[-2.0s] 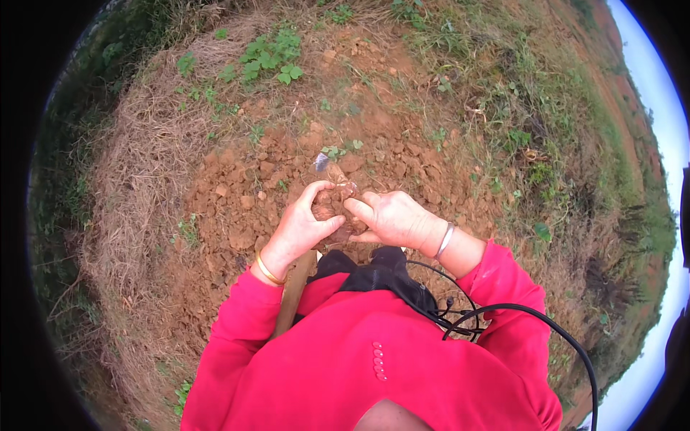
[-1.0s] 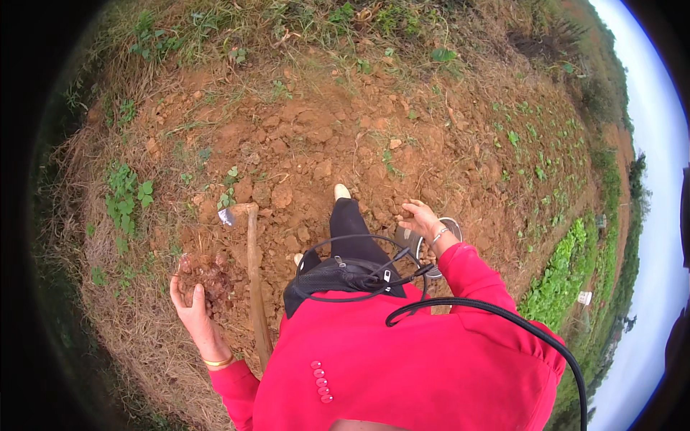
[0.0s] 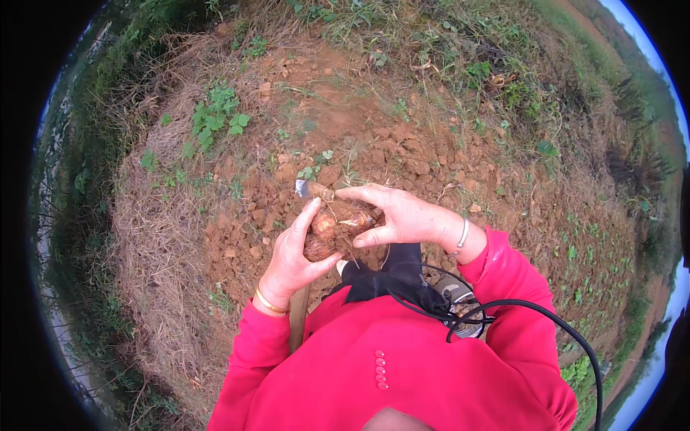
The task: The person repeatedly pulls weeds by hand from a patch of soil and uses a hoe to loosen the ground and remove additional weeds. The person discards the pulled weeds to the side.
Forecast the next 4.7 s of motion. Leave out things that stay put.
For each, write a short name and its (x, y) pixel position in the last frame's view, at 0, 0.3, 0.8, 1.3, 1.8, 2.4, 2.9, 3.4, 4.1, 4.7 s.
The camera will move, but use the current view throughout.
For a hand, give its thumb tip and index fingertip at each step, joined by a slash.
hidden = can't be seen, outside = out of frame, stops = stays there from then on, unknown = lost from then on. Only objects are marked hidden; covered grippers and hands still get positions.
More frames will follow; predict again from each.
soil-covered taro clump with roots: (335, 227) (322, 227) (321, 236) (308, 217) (297, 224) (285, 212) (271, 219) (293, 206) (291, 219) (288, 212)
left hand: (339, 255)/(315, 198) (318, 251)/(288, 200) (299, 236)/(311, 196) (303, 232)/(264, 192) (269, 241)/(296, 212) (251, 233)/(277, 205) (243, 221)/(265, 198) (261, 201)/(283, 186) (312, 239)/(281, 201) (284, 227)/(285, 202)
right hand: (361, 244)/(345, 191) (352, 234)/(337, 197) (357, 239)/(320, 214) (337, 213)/(332, 183) (328, 231)/(317, 196) (316, 239)/(297, 192) (305, 237)/(287, 193) (329, 200)/(325, 182) (313, 221)/(313, 198) (321, 204)/(315, 195)

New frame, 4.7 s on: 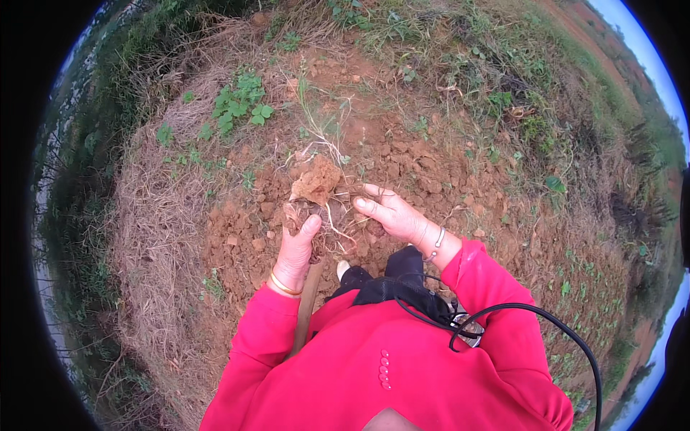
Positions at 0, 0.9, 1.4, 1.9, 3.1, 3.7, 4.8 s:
soil-covered taro clump with roots: (318, 205) (297, 223) (317, 212) (304, 213) (320, 201) (326, 215) (330, 225)
small brown taro corm: hidden (402, 214) (358, 212) (358, 208) hidden hidden hidden
left hand: (313, 218)/(314, 196) (262, 208)/(293, 187) (307, 205)/(318, 190) (310, 211)/(311, 191) (305, 187)/(314, 182) (339, 229)/(311, 190) (339, 249)/(334, 215)
right hand: (355, 201)/(346, 193) (391, 193)/(386, 193) (344, 229)/(347, 197) (348, 222)/(347, 199) (491, 326)/(503, 323) (350, 232)/(349, 224) (343, 230)/(353, 197)

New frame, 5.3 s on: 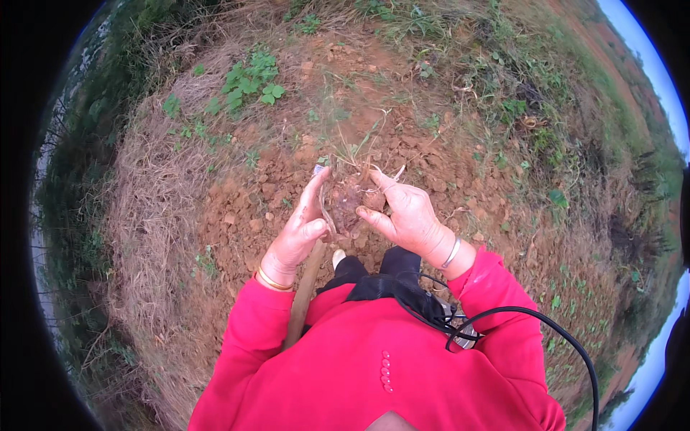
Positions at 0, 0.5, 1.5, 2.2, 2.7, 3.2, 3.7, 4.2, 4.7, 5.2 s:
wooden-handled hoe: (313, 264) (313, 264) (313, 264) (313, 264) (313, 264) (313, 264) (313, 264) (263, 220) (319, 216) (320, 221)
soil-covered taro clump with roots: (345, 203) (333, 211) (273, 208) (280, 234) (286, 259) (189, 207) hidden hidden hidden hidden
small brown taro corm: (373, 200) (362, 212) (494, 256) hidden hidden hidden hidden hidden hidden hidden
left hand: (327, 219)/(330, 179) (337, 210)/(325, 186) (263, 195)/(267, 189) (266, 221)/(286, 226) (270, 245)/(291, 248) (194, 234)/(199, 225) (308, 269)/(307, 269) (323, 287)/(311, 271) (310, 336)/(296, 328) (321, 322)/(310, 315)
right hand: (360, 216)/(373, 169) (349, 224)/(353, 188) (505, 241)/(494, 239) (475, 322)/(480, 322) (471, 275)/(471, 272) (459, 259)/(458, 257) (457, 250)/(457, 246) (452, 242)/(451, 239) (436, 204)/(434, 204) (425, 188)/(425, 188)

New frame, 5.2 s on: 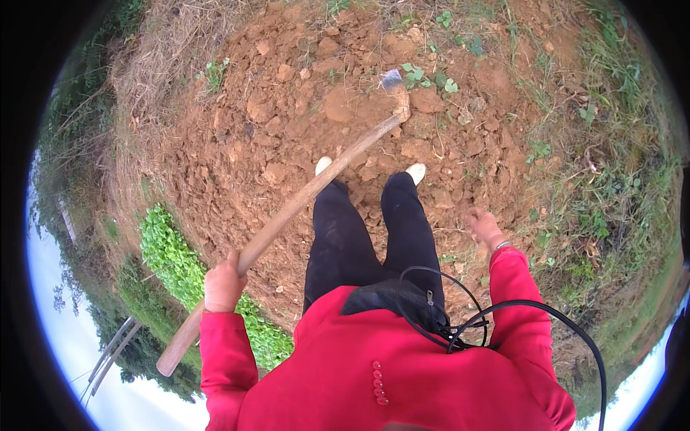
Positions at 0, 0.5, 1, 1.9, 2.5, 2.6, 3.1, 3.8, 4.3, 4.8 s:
wooden-handled hoe: (307, 194) (308, 192) (329, 193) (350, 196) (390, 216) (391, 214) (387, 149) (374, 127) (395, 133) (405, 139)
small muddy taro corm: hidden hidden hidden hidden hidden hidden hidden (438, 177) (435, 259) hidden
left hand: (241, 272)/(236, 257) (245, 284)/(240, 263) (265, 294)/(261, 277) (284, 291)/(276, 282) (292, 270)/(289, 258) (288, 268)/(285, 257) (278, 235)/(269, 227) (279, 212)/(263, 200) (296, 189)/(287, 183) (308, 172)/(298, 166)
right hand: (466, 217)/(466, 214) (383, 184)/(387, 188) (340, 181)/(342, 184) (365, 181)/(367, 184) (427, 191)/(428, 194) (428, 189)/(428, 192) (443, 200)/(445, 191) (437, 179)/(438, 171) (434, 260)/(437, 252) (357, 333)/(368, 337)

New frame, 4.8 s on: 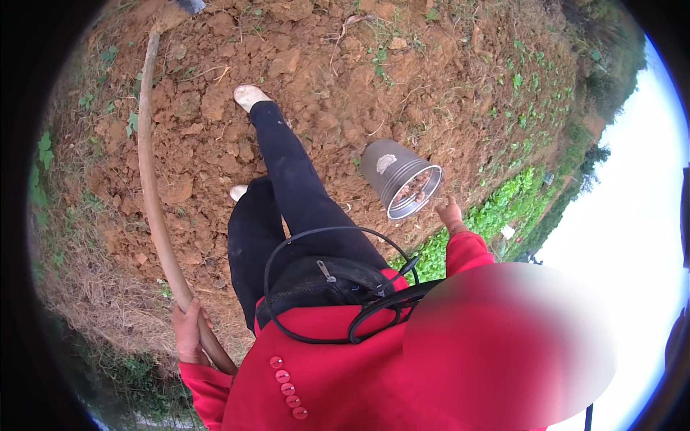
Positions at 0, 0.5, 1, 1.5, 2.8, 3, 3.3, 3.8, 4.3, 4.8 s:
wooden-handled hoe: (150, 194) (181, 197) (210, 187) (105, 126) (210, 185) (203, 167) (114, 156) (139, 202) (173, 237) (205, 218)
left hand: (194, 297)/(193, 302) (255, 315)/(247, 305) (331, 333)/(321, 329) (255, 246)/(245, 246) (355, 315)/(351, 312) (349, 298)/(340, 299) (267, 253)/(258, 253) (252, 262)/(250, 261) (286, 304)/(284, 294) (368, 315)/(366, 307)
right hand: (435, 205)/(447, 192) (309, 86)/(306, 78) (214, 185)/(220, 177) (50, 187)/(57, 168) (248, 233)/(254, 229) (226, 219)/(233, 213) (116, 221)/(119, 205) (146, 214)/(150, 206) (161, 212)/(165, 207) (246, 255)/(250, 248)

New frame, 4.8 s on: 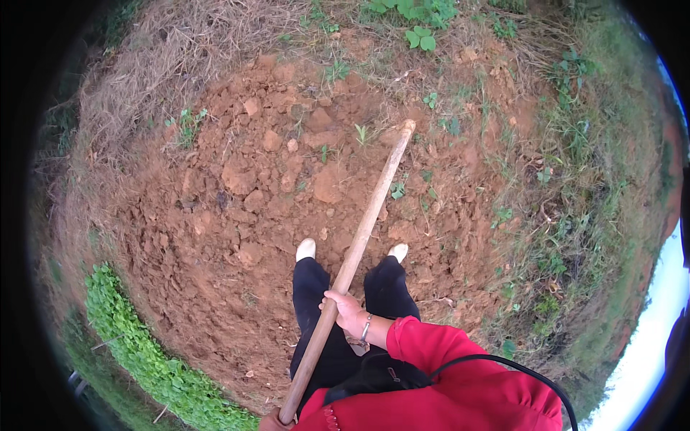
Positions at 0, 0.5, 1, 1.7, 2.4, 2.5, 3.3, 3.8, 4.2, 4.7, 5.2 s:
wooden-handled hoe: (356, 251) (426, 226) (340, 255) (504, 208) (434, 218) (458, 216) (402, 255) (524, 212) (491, 199) (424, 250) (498, 249)
left hand: (297, 421)/(285, 412) (320, 359)/(310, 347) (281, 419)/(270, 414) (339, 312)/(332, 299) (402, 346)/(395, 337) (436, 341)/(428, 330) (292, 397)/(278, 389) (388, 302)/(383, 289) (433, 293)/(424, 284) (327, 409)/(315, 399) (360, 348)/(353, 335)
right hand: (326, 296)/(328, 297) (412, 220)/(412, 226) (315, 281)/(317, 286) (498, 205)/(494, 202) (412, 221)/(411, 225) (436, 205)/(433, 210) (369, 274)/(368, 277) (516, 211)/(515, 212) (475, 199)/(474, 203) (396, 269)/(393, 272) (486, 252)/(483, 255)

